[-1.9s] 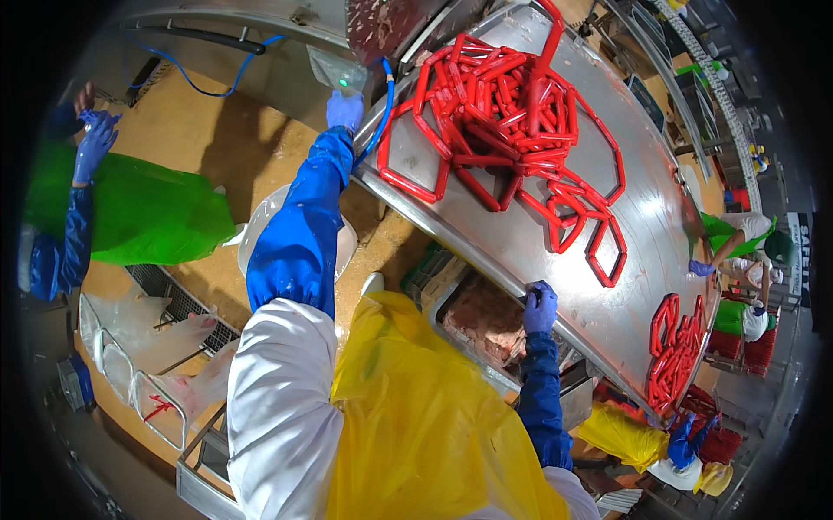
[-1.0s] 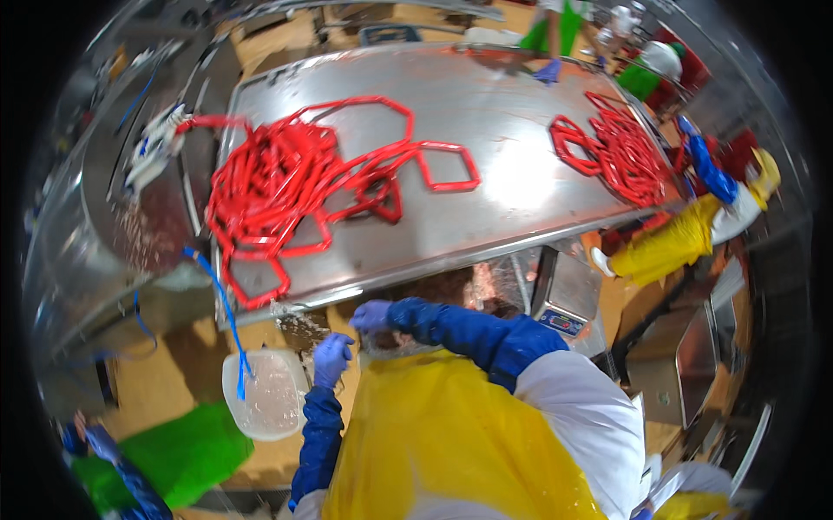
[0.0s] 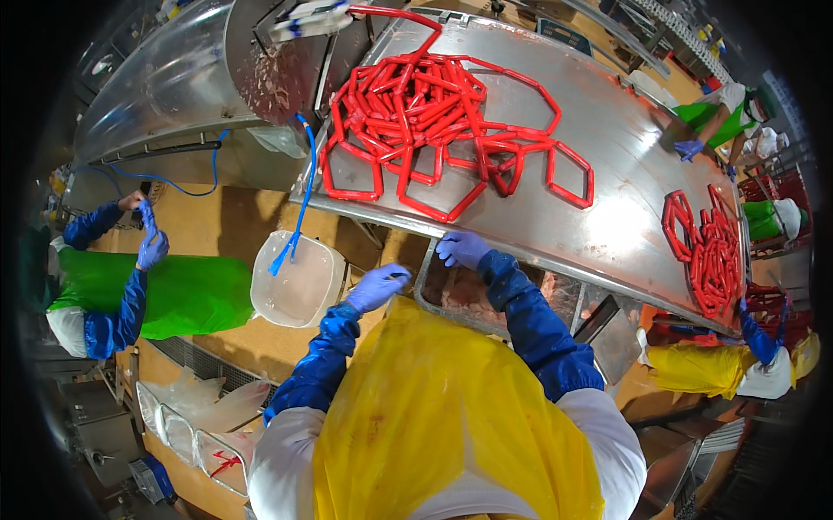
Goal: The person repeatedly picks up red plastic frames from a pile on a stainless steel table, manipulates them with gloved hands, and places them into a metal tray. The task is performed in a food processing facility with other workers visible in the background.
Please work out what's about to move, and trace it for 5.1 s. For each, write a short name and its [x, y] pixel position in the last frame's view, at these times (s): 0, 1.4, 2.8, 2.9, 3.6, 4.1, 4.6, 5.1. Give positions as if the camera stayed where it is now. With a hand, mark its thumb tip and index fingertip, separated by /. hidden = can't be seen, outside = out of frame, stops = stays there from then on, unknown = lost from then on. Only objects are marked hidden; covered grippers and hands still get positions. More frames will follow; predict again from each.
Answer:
long chain of red sausage links: [414, 112] [414, 112] [432, 115] [435, 117] [446, 124] [440, 128] [434, 125] [442, 123]
left hand: [399, 279]/[400, 275] [326, 279]/[324, 284] [446, 188]/[448, 182] [443, 178]/[444, 173] [501, 204]/[508, 201] [541, 251]/[538, 256] [518, 249]/[522, 244] [529, 241]/[535, 233]
right hand: [438, 243]/[436, 249] [478, 256]/[476, 258] [600, 246]/[598, 249] [643, 256]/[641, 261] [619, 252]/[609, 248] [546, 248]/[539, 255] [540, 255]/[525, 252] [578, 267]/[558, 258]

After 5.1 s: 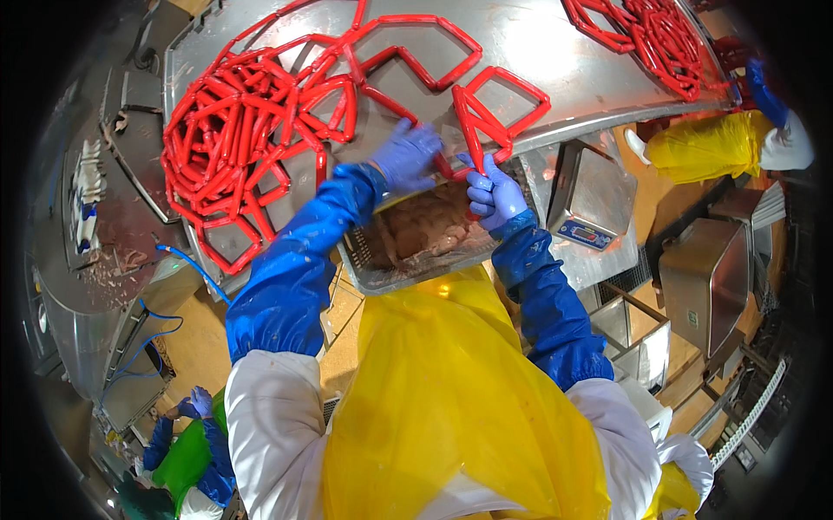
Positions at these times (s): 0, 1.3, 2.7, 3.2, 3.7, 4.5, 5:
long chain of red sausage links: [250, 130] [248, 125] [244, 133] [243, 131] [241, 130] [216, 142] [228, 131]
left hand: [421, 157]/[422, 145] [421, 68]/[418, 61] [311, 60]/[314, 80] [346, 126]/[344, 143] [344, 167]/[356, 161] [301, 162]/[286, 136] [176, 103]/[142, 114]
right hand: [489, 155]/[460, 160] [425, 69]/[414, 56] [411, 209]/[411, 207] [365, 155]/[369, 141] [352, 173]/[355, 167] [288, 151]/[286, 139] outside

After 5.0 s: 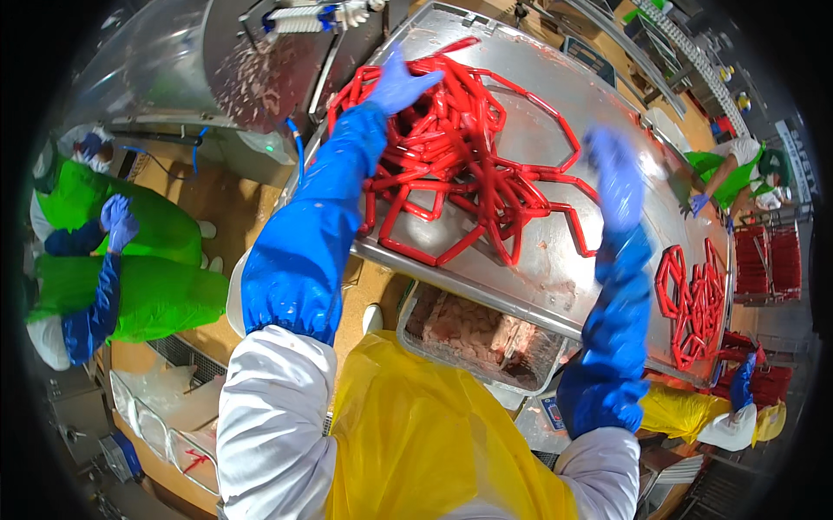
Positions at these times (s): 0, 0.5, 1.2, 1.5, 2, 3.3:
long chain of red sausage links: [436, 140] [460, 141] [642, 194] stops
left hand: [445, 80]/[412, 42] [430, 137]/[422, 114] [394, 136]/[374, 121] [301, 141]/[285, 144] [313, 183]/[319, 181] [318, 301]/[308, 300]
right hand: [601, 150]/[599, 150] [541, 318]/[558, 305] [554, 320]/[567, 313] [542, 295]/[548, 296] [471, 304]/[473, 320] [513, 289]/[520, 294]

